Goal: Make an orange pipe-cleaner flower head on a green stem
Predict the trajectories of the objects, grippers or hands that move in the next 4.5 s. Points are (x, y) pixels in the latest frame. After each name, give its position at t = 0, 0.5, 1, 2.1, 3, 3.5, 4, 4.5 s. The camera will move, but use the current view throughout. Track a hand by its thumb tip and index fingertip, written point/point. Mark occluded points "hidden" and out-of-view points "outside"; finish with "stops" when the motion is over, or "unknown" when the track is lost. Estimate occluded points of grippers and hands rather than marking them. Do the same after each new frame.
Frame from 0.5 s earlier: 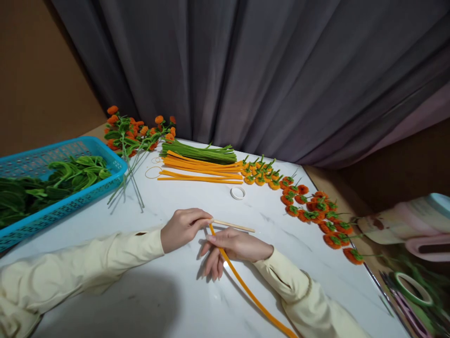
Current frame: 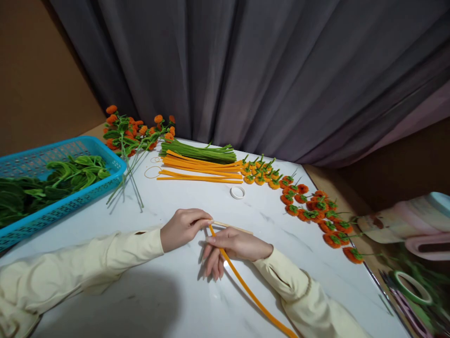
thin wooden stick: (231, 226) (230, 226) (225, 225) (223, 226) stops

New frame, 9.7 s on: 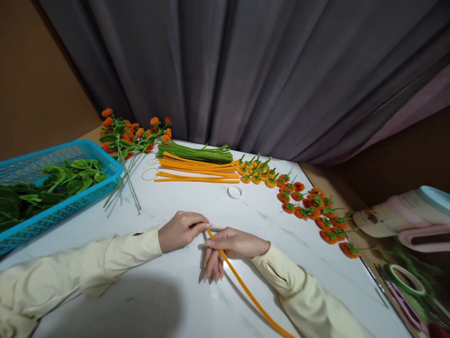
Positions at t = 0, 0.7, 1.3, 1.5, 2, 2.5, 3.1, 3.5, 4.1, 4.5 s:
right hand: (207, 241)/(208, 266) (208, 241)/(208, 267) (208, 241)/(208, 267) (207, 241)/(208, 266) (207, 241)/(208, 266) (208, 241)/(208, 267) (208, 240)/(208, 266) (208, 241)/(209, 267) (208, 241)/(208, 267) (205, 247)/(210, 276)

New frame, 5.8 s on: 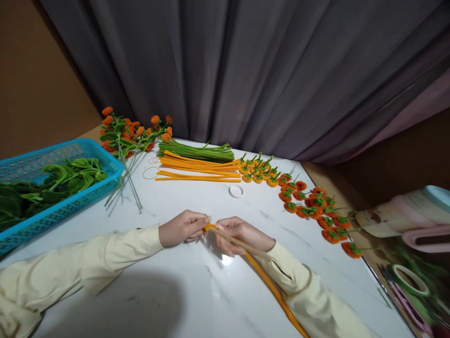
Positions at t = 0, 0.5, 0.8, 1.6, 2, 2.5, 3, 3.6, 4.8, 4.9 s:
thin wooden stick: (241, 244) (235, 211) (237, 217) (240, 229) (239, 225) (234, 222) (231, 224) (239, 265) (237, 264) (237, 262)
orange pipe cleaner: (266, 279) (261, 280) (261, 279) (257, 281) (257, 281) (251, 284) (247, 285) (272, 276) (267, 290) (267, 289)
left hand: (212, 219)/(200, 234) (210, 209)/(202, 227) (210, 212)/(201, 227) (207, 220)/(210, 227) (208, 221)/(212, 223) (207, 217)/(205, 223) (210, 217)/(206, 225) (213, 231)/(205, 240) (210, 242)/(212, 244) (210, 242)/(213, 243)
right hand: (216, 227)/(221, 241) (213, 219)/(212, 231) (212, 221)/(212, 235) (211, 226)/(211, 241) (212, 225)/(211, 243) (209, 231)/(205, 255) (206, 233)/(208, 258) (217, 234)/(225, 250) (213, 235)/(219, 253) (213, 234)/(218, 254)

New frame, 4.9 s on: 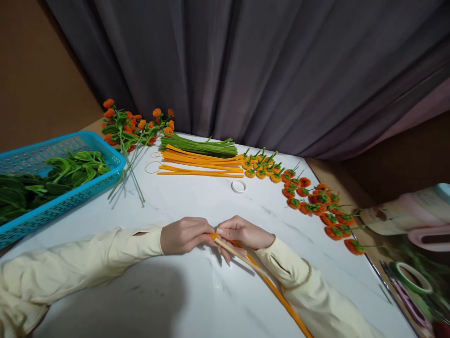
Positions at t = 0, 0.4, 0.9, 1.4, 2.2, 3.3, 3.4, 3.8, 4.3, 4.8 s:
thin wooden stick: (240, 257) (242, 254) (244, 257) (239, 223) hidden (242, 239) (243, 236) (241, 225) (241, 225) (233, 221)
orange pipe cleaner: (271, 284) (270, 283) (270, 287) (249, 285) (269, 274) (266, 276) (266, 276) (259, 278) (249, 281) (237, 279)
left hand: (213, 238)/(216, 239) (211, 240)/(217, 236) (209, 246)/(225, 241) (208, 215)/(212, 218) (213, 220)/(208, 228) (216, 216)/(215, 216) (216, 213)/(217, 211) (215, 207)/(216, 215) (215, 207)/(215, 216) (211, 209)/(213, 215)
right hand: (216, 229)/(221, 249) (216, 230)/(222, 250) (216, 243)/(219, 262) (211, 226)/(204, 253) (216, 230)/(220, 255) (218, 217)/(218, 235) (217, 216)/(217, 235) (217, 216)/(216, 238) (211, 217)/(209, 241) (207, 225)/(207, 244)

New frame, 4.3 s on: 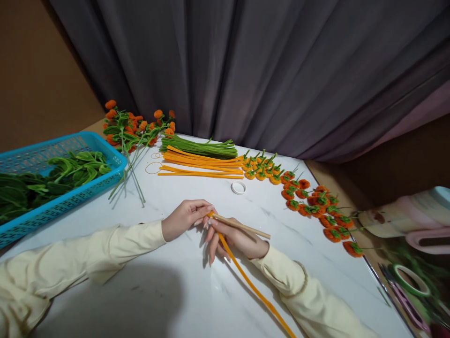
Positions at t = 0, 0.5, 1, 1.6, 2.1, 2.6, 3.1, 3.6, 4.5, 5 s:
thin wooden stick: (240, 226) (233, 222) (234, 235) (236, 253) (240, 262) (240, 250) (242, 241) (241, 222) (230, 217) (233, 231)
orange pipe cleaner: (248, 282) (236, 279) (253, 278) (273, 274) (273, 278) (264, 281) (229, 287) (225, 285) (233, 285) (253, 284)
left hand: (215, 208)/(215, 217) (211, 210)/(213, 215) (213, 217)/(215, 225) (215, 224)/(215, 229) (217, 227)/(215, 229) (216, 220)/(215, 221) (215, 214)/(222, 207) (214, 207)/(216, 214) (210, 208)/(213, 212) (212, 215)/(213, 223)
right hand: (211, 218)/(209, 241) (207, 226)/(207, 245) (213, 229)/(219, 250) (221, 232)/(232, 243) (223, 234)/(235, 243) (219, 230)/(225, 244) (216, 223)/(215, 239) (217, 217)/(210, 234) (211, 227)/(208, 245) (214, 237)/(215, 257)

